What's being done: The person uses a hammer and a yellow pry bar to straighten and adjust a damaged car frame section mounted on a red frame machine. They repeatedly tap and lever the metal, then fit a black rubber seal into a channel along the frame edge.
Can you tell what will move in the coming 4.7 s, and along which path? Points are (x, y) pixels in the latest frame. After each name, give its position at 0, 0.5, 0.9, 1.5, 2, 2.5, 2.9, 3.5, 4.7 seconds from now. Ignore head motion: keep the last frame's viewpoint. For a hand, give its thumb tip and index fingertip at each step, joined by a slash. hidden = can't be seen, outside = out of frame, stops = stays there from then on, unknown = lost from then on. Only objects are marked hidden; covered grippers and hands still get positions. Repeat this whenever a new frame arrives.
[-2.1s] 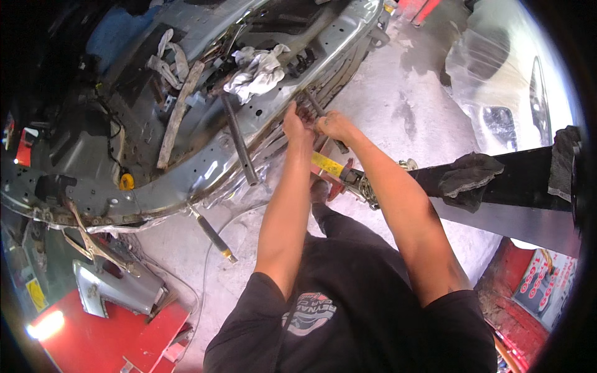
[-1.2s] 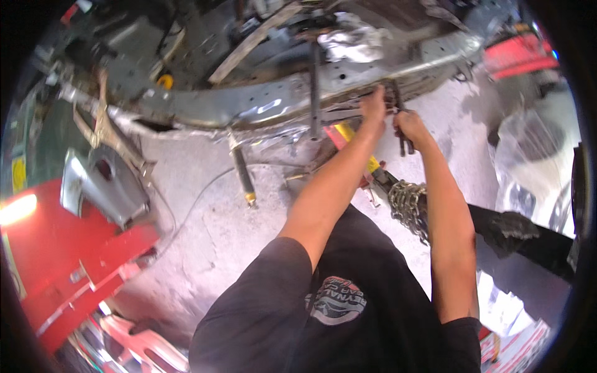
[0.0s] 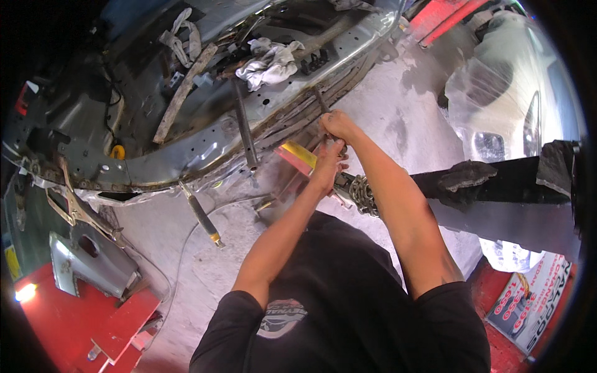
dark rusty locking pliers: (326, 112) (328, 113) (326, 112) (323, 112) (326, 112) (329, 112) (326, 112) (326, 114) (331, 124)
left hand: (340, 142)/(338, 136) (337, 140)/(337, 138) (333, 139)/(336, 140) (332, 139)/(329, 140) (340, 140)/(330, 139) (340, 138)/(331, 137) (338, 137)/(328, 139) (341, 137)/(335, 141) (331, 158)/(328, 156)
right hand: (321, 120)/(325, 128) (317, 124)/(319, 127) (316, 122)/(316, 127) (311, 124)/(314, 128) (322, 120)/(324, 129) (320, 116)/(322, 123) (317, 118)/(319, 121) (321, 121)/(321, 123) (320, 110)/(327, 113)

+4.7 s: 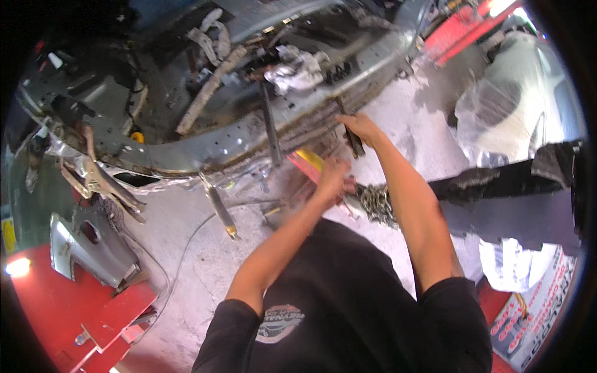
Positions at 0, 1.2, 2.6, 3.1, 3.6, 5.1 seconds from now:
screwdriver with black and yellow handle: hidden hidden (338, 289) (383, 309) (414, 283) (461, 147)
left hand: (347, 163)/(343, 162) (286, 304)/(286, 304) (273, 266)/(273, 264) (296, 289)/(293, 286) (337, 322)/(334, 322) (442, 254)/(440, 255)
right hand: (338, 118)/(344, 122) (269, 43)/(264, 42) (337, 289)/(338, 284) (379, 310)/(377, 310) (414, 285)/(411, 279) (462, 147)/(457, 145)

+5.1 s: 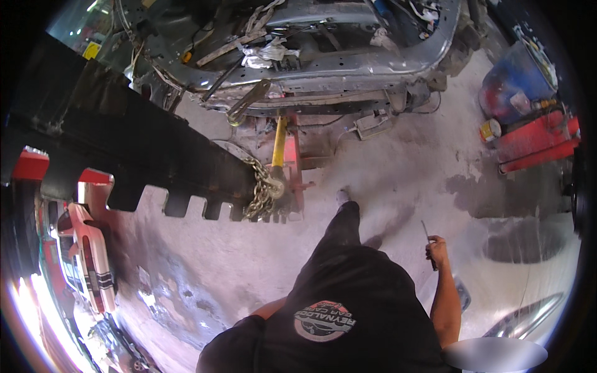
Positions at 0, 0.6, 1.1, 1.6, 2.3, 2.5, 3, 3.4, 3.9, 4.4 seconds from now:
screwdriver with black and yellow handle: (429, 245) (377, 161) (304, 138) (244, 133) (236, 141) (234, 141) (237, 141) (241, 143) (246, 141) (306, 131)
left hand: (299, 309)/(299, 309) (277, 112)/(270, 109) (256, 113)/(248, 121) (255, 112)/(248, 117) (256, 115)/(247, 119) (256, 114)/(248, 118) (257, 114)/(249, 119) (258, 115)/(250, 120) (259, 113)/(256, 117) (259, 114)/(258, 117)
right hand: (430, 246)/(427, 240) (377, 167)/(374, 167) (296, 139)/(291, 137) (232, 121)/(231, 128) (232, 127)/(233, 133) (231, 128)/(232, 134) (231, 130)/(234, 130) (235, 134)/(237, 129) (238, 131)/(238, 123) (297, 135)/(299, 127)

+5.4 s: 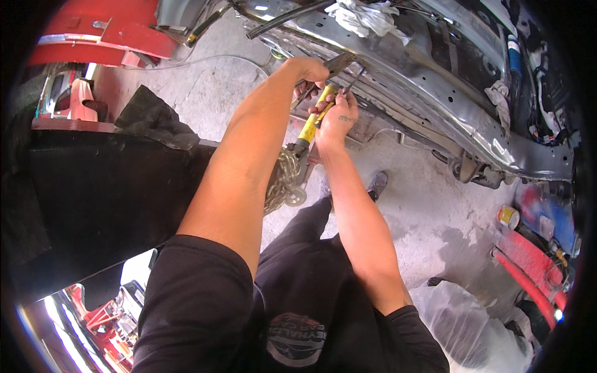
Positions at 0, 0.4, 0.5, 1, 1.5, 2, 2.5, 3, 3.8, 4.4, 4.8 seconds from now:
screwdriver with black and yellow handle: (340, 97) (334, 94) (335, 94) (345, 101) (356, 108) (349, 105) (335, 95) (338, 96) (359, 107) (366, 109) (368, 110)
right hand: (340, 96)/(336, 92) (330, 94)/(338, 84) (331, 95)/(339, 88) (339, 101)/(336, 96) (352, 112)/(350, 104) (345, 104)/(340, 100) (330, 95)/(331, 91) (331, 95)/(332, 92) (356, 109)/(353, 97) (363, 110)/(358, 111) (365, 110)/(360, 104)

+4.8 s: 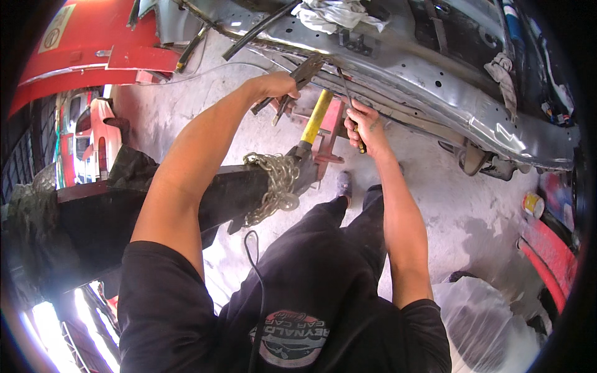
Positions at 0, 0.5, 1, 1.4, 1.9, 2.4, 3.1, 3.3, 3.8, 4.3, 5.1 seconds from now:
screwdriver with black and yellow handle: (352, 108) (355, 108) (362, 105) (361, 106) (361, 106) (348, 107) (341, 106) (342, 107) (336, 118) (367, 160) (445, 84)
right hand: (348, 110)/(344, 104) (353, 108)/(351, 111) (359, 105)/(354, 101) (359, 107)/(352, 99) (357, 108)/(351, 98) (344, 108)/(343, 100) (337, 107)/(335, 112) (337, 107)/(334, 112) (331, 126)/(327, 120) (364, 169)/(364, 153) (445, 100)/(443, 87)

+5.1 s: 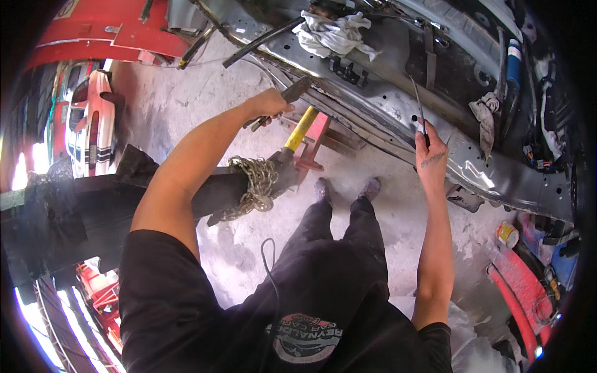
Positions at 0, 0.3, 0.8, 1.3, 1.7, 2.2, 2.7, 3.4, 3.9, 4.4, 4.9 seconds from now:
dark rusty locking pliers: (287, 96) (287, 98) (289, 95) (290, 95) (288, 95) (284, 96) (284, 97) (275, 103) stops
screwdriver with black and yellow handle: (423, 119) (427, 118) (433, 121) (439, 121) (442, 118) (436, 118) (437, 120) (442, 107) (415, 95) (376, 90) (377, 93)
left hand: (293, 108)/(276, 115) (290, 110)/(273, 116) (289, 108)/(276, 114) (299, 104)/(286, 106) (290, 107)/(282, 106) (289, 108)/(272, 114) (284, 109)/(269, 116) (315, 262)/(314, 258) (360, 248)/(356, 247) (393, 246)/(386, 245) (393, 245)/(389, 246)
right hand: (419, 135)/(421, 122) (421, 131)/(418, 122) (426, 128)/(422, 118) (434, 123)/(430, 113) (435, 122)/(431, 112) (429, 124)/(425, 115) (428, 126)/(423, 119) (435, 113)/(430, 111) (410, 105)/(412, 96) (386, 104)/(388, 93) (384, 105)/(394, 102)

